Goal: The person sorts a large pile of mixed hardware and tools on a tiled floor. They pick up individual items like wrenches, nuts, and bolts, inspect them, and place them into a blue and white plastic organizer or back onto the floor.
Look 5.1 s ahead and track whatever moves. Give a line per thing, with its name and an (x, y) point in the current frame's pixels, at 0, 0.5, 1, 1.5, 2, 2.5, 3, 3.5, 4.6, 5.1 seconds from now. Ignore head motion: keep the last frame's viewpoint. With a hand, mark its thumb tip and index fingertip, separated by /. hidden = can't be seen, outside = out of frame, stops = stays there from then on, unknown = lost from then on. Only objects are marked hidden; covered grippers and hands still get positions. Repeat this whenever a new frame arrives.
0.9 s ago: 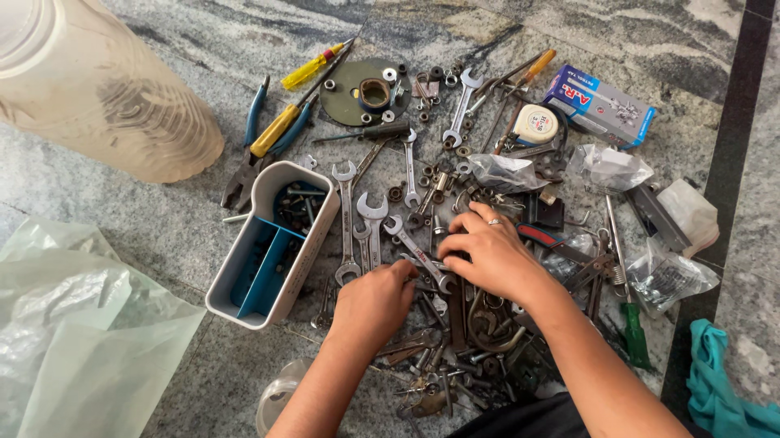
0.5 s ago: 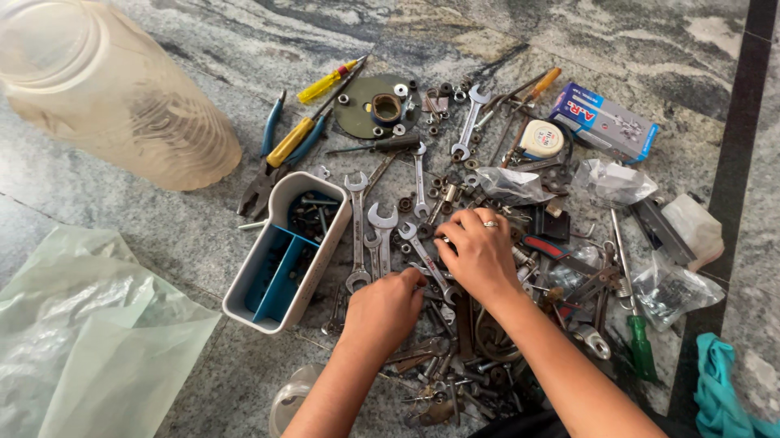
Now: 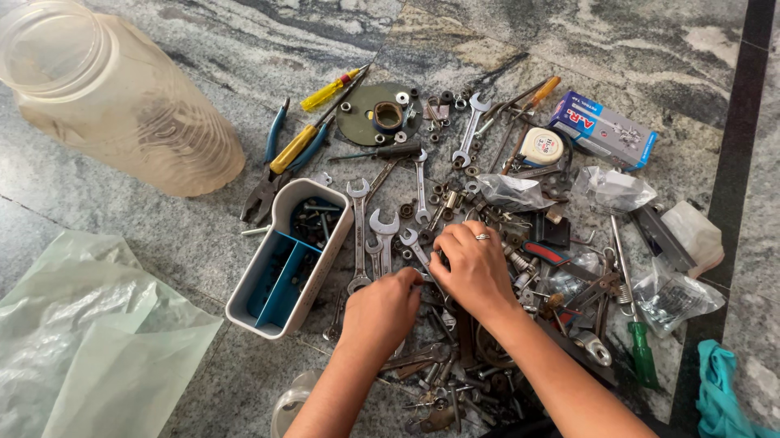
left hand: (415, 290)/(416, 281) (421, 269)/(415, 256) (300, 264)/(303, 262) (291, 282)/(299, 279) (294, 254)/(296, 254) (313, 237)/(313, 230) (423, 281)/(418, 262) (352, 260)/(337, 258) (425, 310)/(426, 311) (422, 294)/(423, 288)
right hand: (435, 253)/(442, 248) (430, 256)/(414, 262) (479, 217)/(465, 224) (446, 297)/(444, 291) (443, 297)/(440, 292) (440, 278)/(443, 276) (432, 265)/(426, 246) (475, 221)/(463, 214) (421, 236)/(413, 217) (449, 243)/(446, 231)

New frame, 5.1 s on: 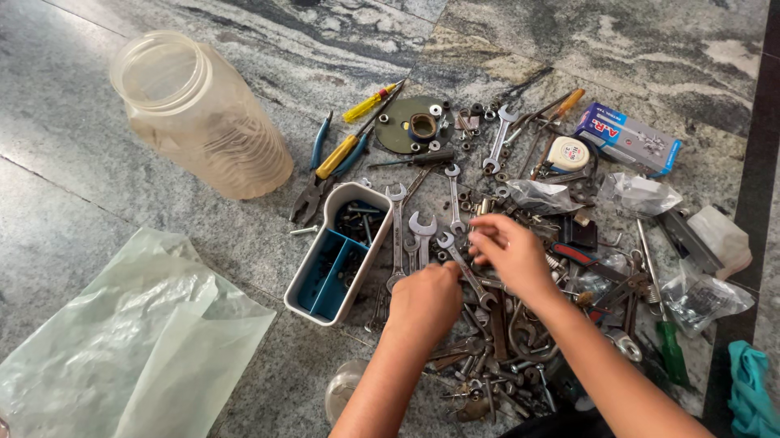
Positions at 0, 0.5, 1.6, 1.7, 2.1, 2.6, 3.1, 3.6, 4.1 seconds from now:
small clear plastic bag of dark parts: (542, 196) (542, 196) (542, 196) (542, 196) (542, 196) (487, 196) (445, 207) (441, 195) (442, 196)
small brass fitting: (581, 219) (581, 219) (581, 219) (581, 219) (581, 219) (581, 219) (572, 213) (566, 210) (610, 169)
dark round metal nut: (473, 234) (476, 257) hidden hidden hidden hidden hidden hidden hidden
short silver open-ended wrench: (466, 269) (466, 269) (466, 269) (466, 269) (444, 260) (451, 269) stops
left hand: (451, 282)/(451, 277) (476, 275)/(469, 245) (413, 266)/(405, 247) (422, 262)/(414, 243) (430, 253)/(427, 239) (443, 256)/(433, 230) (419, 234)/(417, 227) (433, 252)/(432, 234) (429, 251)/(434, 239)
right hand: (475, 236)/(472, 225) (491, 251)/(482, 241) (505, 230)/(519, 196) (488, 241)/(507, 200) (504, 227)/(505, 220) (494, 218)/(494, 208) (542, 206)/(540, 201) (549, 231)/(547, 213) (611, 197)/(630, 193)

